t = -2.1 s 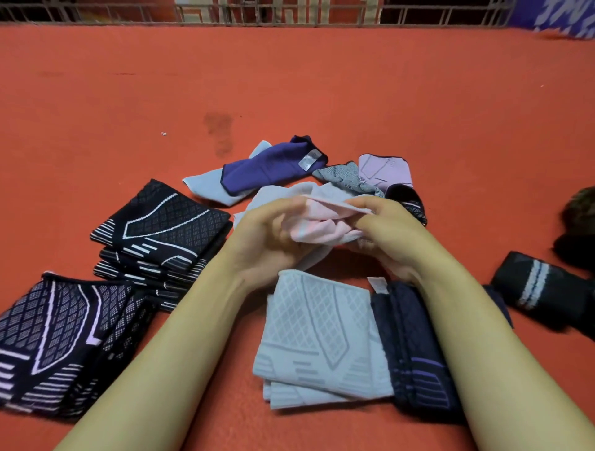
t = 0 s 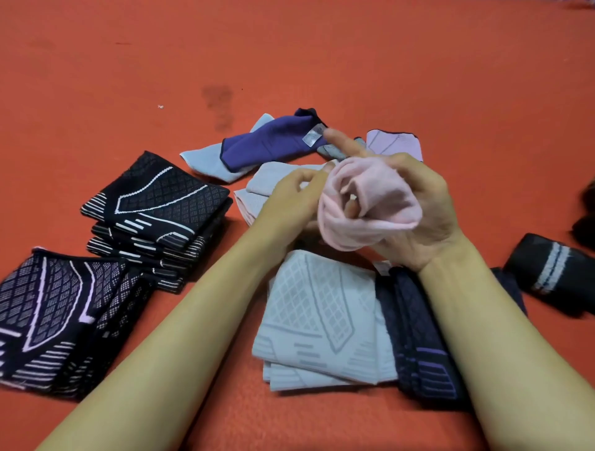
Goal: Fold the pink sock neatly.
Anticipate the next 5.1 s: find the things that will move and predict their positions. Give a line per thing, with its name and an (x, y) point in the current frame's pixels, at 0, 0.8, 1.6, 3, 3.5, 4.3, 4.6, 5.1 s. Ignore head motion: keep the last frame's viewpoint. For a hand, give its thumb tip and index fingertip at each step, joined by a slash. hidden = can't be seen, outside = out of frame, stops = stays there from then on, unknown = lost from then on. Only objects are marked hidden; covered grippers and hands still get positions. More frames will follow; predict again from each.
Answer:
pink patterned sock: (368, 203) (346, 168) (340, 180) (339, 184) (329, 172) (338, 170) (333, 173) (329, 183)
left hand: (324, 177)/(331, 189) (271, 139)/(283, 157) (270, 149)/(286, 156) (267, 157)/(267, 175) (268, 156)/(277, 152) (277, 149)/(275, 128) (272, 145)/(276, 147) (290, 138)/(274, 135)
right hand: (357, 166)/(319, 145) (414, 154)/(411, 145) (425, 148)/(420, 147) (419, 151)/(421, 141) (396, 171)/(410, 134) (428, 130)/(406, 148) (371, 178)/(390, 162) (354, 168)/(375, 179)

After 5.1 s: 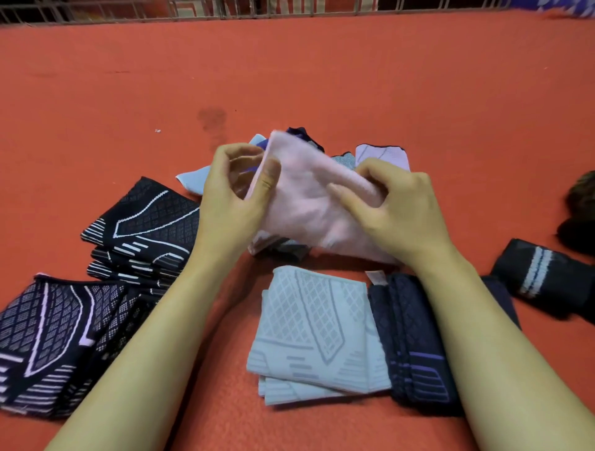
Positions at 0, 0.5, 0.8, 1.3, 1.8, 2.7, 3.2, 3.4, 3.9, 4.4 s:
pink patterned sock: (316, 200) (341, 217) (325, 212) (329, 214) (338, 196) (333, 224) (329, 215) (329, 215) (262, 217) (202, 231)
left hand: (276, 160)/(262, 157) (305, 193)/(312, 206) (288, 177)/(281, 175) (300, 200)/(307, 191) (315, 205)/(310, 186) (306, 202)/(312, 188) (293, 197)/(300, 191) (294, 193)/(296, 194) (259, 199)/(258, 186) (195, 182)/(206, 158)
right hand: (339, 185)/(359, 194) (359, 174)/(342, 169) (353, 181)/(350, 167) (340, 214)/(340, 200) (358, 165)/(356, 177) (352, 174)/(349, 196) (358, 166)/(360, 183) (358, 167)/(363, 180) (320, 185)/(303, 181) (257, 213)/(247, 204)

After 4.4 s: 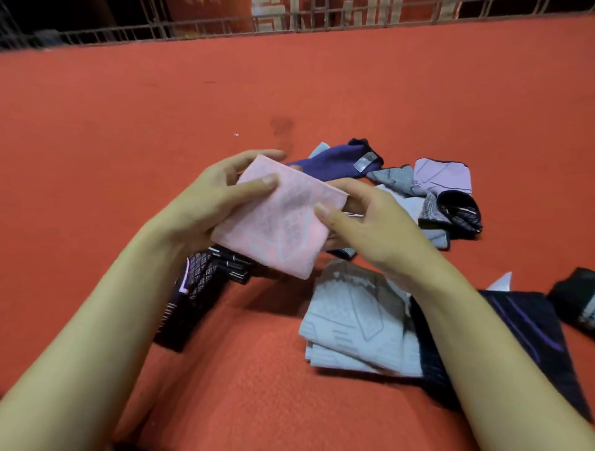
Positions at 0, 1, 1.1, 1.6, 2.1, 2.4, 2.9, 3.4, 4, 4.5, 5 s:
pink patterned sock: (279, 219) (256, 315) stops
pink patterned sock: (402, 202) (402, 202) (402, 202) (354, 201) (347, 201) (350, 198) (363, 202) (355, 192) (362, 201) (357, 206) (366, 203)
left hand: (277, 181)/(285, 162) (256, 248)/(263, 249) (275, 234)/(281, 234) (305, 208)/(302, 190) (316, 209)/(305, 195) (331, 180)/(327, 167) (340, 200)/(364, 187) (335, 196)/(344, 199) (347, 244)/(352, 237) (331, 203)/(346, 206) (370, 206)/(357, 212)
right hand: (320, 210)/(314, 202) (299, 269)/(302, 278) (310, 253)/(307, 260) (391, 225)/(393, 215) (395, 217)/(386, 209) (377, 194)/(367, 190) (368, 206)/(368, 204) (377, 198)/(372, 184) (390, 199)/(383, 193) (363, 215)/(356, 203) (384, 219)/(364, 201)

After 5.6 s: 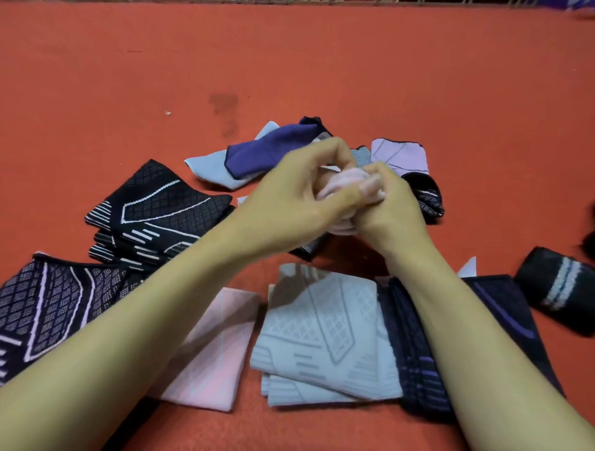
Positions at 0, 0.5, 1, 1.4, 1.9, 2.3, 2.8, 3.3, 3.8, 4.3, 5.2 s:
pink patterned sock: (348, 191) (328, 216) (339, 173) (320, 175) (298, 141) (284, 152) (282, 166) (310, 179) (322, 197) (315, 198) (309, 162)
left hand: (371, 184)/(343, 191) (328, 157)/(306, 185) (313, 118)/(304, 141) (291, 142)/(261, 165) (214, 73)/(217, 115) (221, 111)/(223, 121) (212, 118)/(221, 132) (249, 162)/(259, 166) (248, 185)/(255, 153) (249, 183)/(249, 187) (250, 132)/(263, 114)
right hand: (343, 191)/(344, 189) (333, 242)/(305, 195) (359, 154)/(331, 145) (355, 152)/(331, 168) (379, 151)/(371, 149) (330, 193)/(335, 162) (375, 165)/(356, 177) (382, 151)/(362, 156) (374, 180)/(366, 173) (323, 229)/(342, 187) (372, 166)/(363, 171)

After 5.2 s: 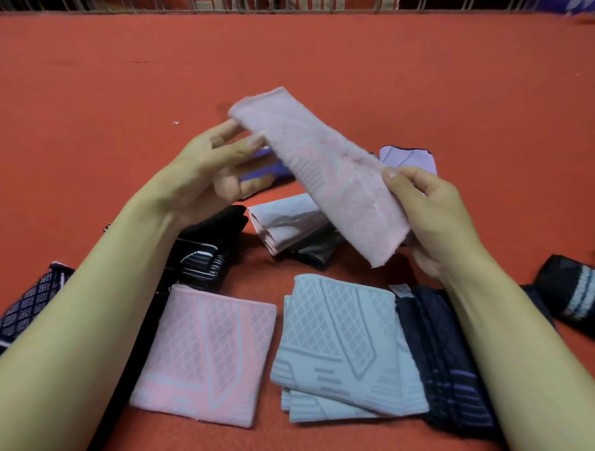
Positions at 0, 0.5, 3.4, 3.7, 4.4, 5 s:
pink patterned sock: (324, 172) (316, 218) (225, 315) (231, 334) (215, 357) (214, 357)
pink patterned sock: (288, 219) (288, 219) (288, 219) (288, 219) (288, 219) (311, 206)
left hand: (268, 144)/(278, 125) (302, 190)/(316, 177) (209, 277)/(209, 267) (196, 284)/(192, 274) (257, 225)/(236, 241) (271, 238)/(279, 228)
right hand: (387, 175)/(377, 180) (348, 200)/(331, 204) (264, 293)/(255, 279) (266, 287)/(248, 286) (247, 310)/(254, 299) (327, 235)/(319, 243)

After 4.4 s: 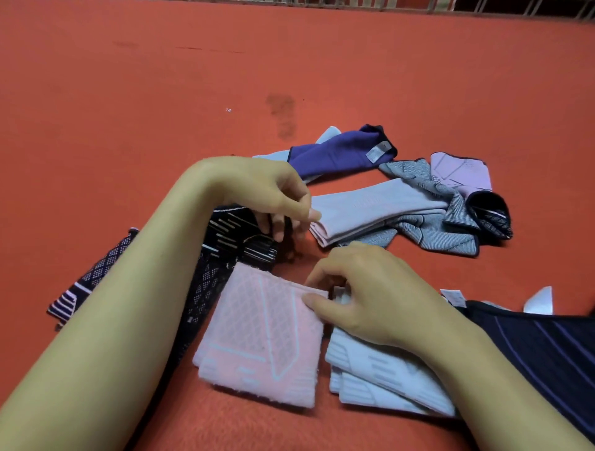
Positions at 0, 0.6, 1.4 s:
left hand: (317, 216)/(295, 229) (322, 231)/(330, 222) (351, 208)/(348, 213)
right hand: (304, 294)/(309, 286) (381, 234)/(371, 241) (369, 211)/(377, 248)

